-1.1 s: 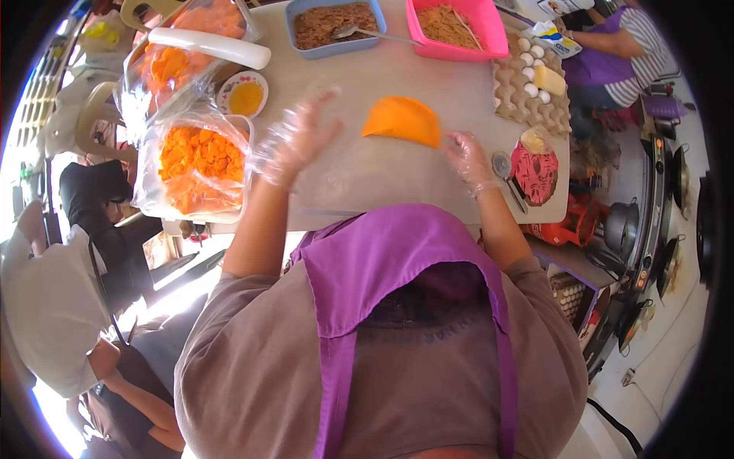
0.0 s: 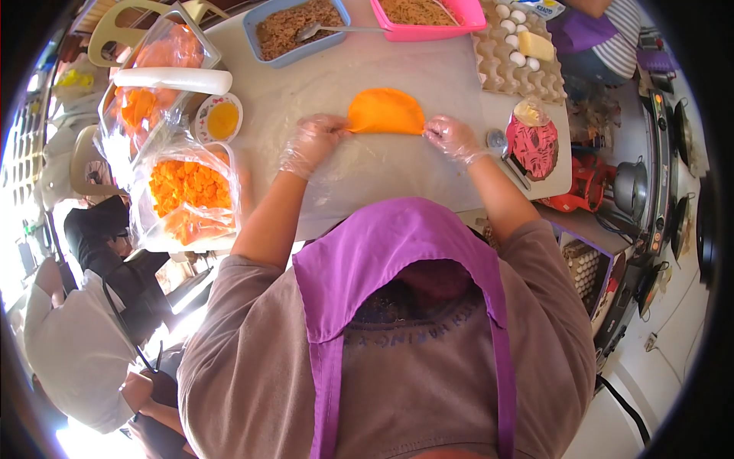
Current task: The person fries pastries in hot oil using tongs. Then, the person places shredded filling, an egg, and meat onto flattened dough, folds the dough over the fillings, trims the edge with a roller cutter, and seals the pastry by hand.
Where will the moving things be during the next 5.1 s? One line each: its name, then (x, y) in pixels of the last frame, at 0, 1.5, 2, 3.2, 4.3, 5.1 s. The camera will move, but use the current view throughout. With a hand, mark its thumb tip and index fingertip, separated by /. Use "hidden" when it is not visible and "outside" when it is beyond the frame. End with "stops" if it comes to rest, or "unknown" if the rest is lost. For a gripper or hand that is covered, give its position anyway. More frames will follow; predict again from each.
clear plastic sheet: (361, 138) (361, 138) (361, 138) (361, 138) (361, 138) (345, 141)
left hand: (348, 132)/(345, 125) (349, 120)/(335, 104) (350, 112)/(331, 97) (362, 90)/(341, 79) (382, 90)/(358, 65) (286, 220)/(262, 221)
right hand: (427, 134)/(426, 128) (422, 126)/(433, 119) (422, 118)/(434, 114) (407, 99)/(423, 97) (393, 94)/(405, 83) (383, 69)/(388, 66)

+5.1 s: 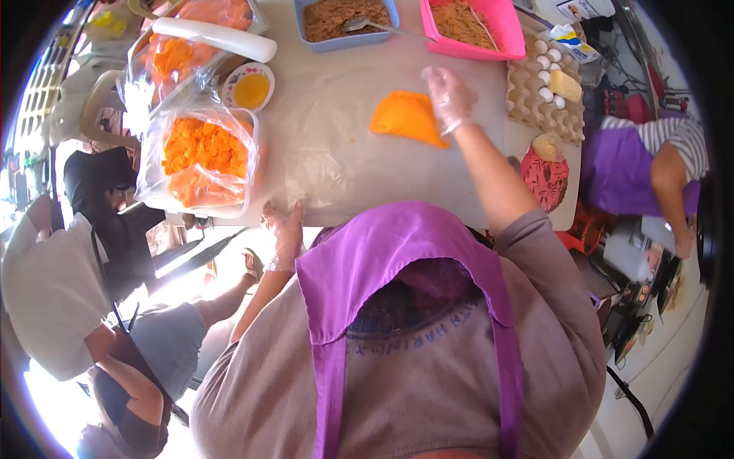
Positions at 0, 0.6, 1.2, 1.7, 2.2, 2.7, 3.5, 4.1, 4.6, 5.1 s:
orange folded pastry: (407, 117) (407, 117) (427, 109) (458, 128) (497, 161) (511, 159) (513, 175) (512, 180) stops
clear plastic sheet: (367, 138) (361, 125) (387, 142) (431, 137) (412, 135) (383, 122) (385, 132) (391, 123) (392, 122) (410, 143)
left hand: (293, 203)/(268, 200) (307, 163)/(330, 159) (374, 76)/(417, 79) (427, 76)/(470, 96) (289, 93)/(373, 80) (293, 111)/(283, 86) (359, 112)/(346, 91) (316, 28)/(321, 37) (316, 14)/(323, 27) (305, 43)/(312, 49)
right hand: (420, 76)/(425, 74) (356, 159)/(352, 158) (386, 200)/(370, 175) (476, 111)/(459, 101) (528, 154)/(505, 132) (538, 156)/(518, 133) (538, 173)/(521, 149) (534, 178)/(519, 154) (533, 175)/(515, 152) (537, 183)/(526, 161)

